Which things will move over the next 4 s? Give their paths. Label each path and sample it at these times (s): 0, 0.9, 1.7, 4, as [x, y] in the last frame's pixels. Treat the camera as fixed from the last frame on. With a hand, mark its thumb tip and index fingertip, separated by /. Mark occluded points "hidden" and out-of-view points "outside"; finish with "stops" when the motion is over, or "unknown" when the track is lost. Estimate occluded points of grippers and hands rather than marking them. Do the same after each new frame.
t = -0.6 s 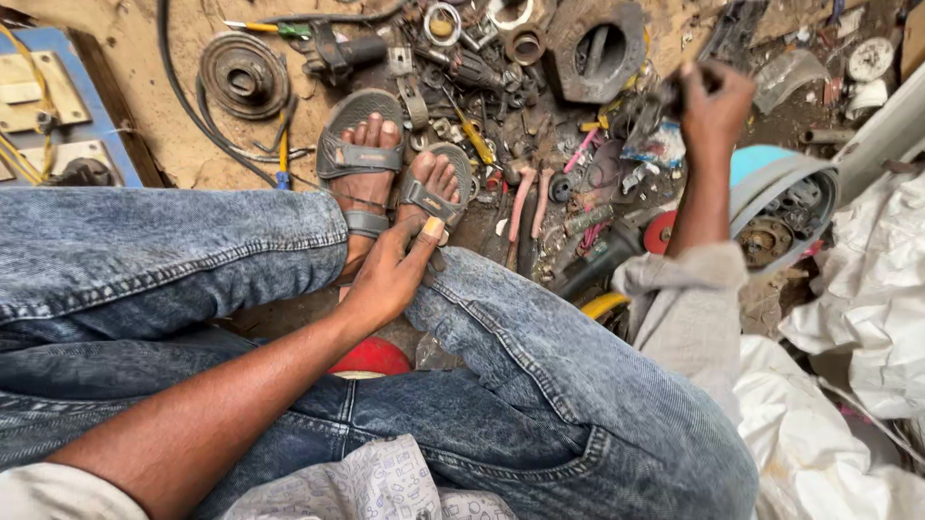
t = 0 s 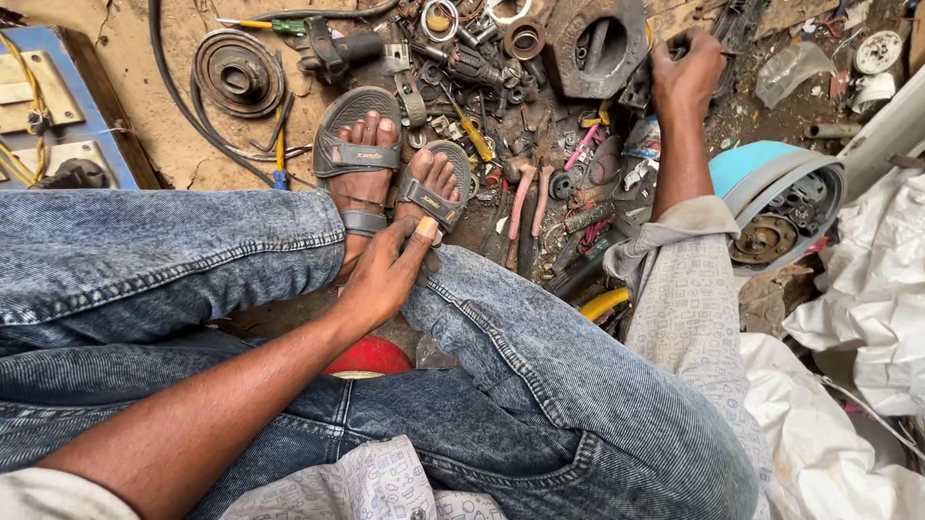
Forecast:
dark metal power tool part: [650, 72] [650, 80] [651, 77] [653, 133]
left hand: [430, 228]/[434, 244] [428, 231]/[428, 231] [428, 229]/[423, 228] [412, 249]/[407, 246]
right hand: [663, 42]/[671, 31] [663, 49]/[666, 55] [664, 45]/[671, 49] outside

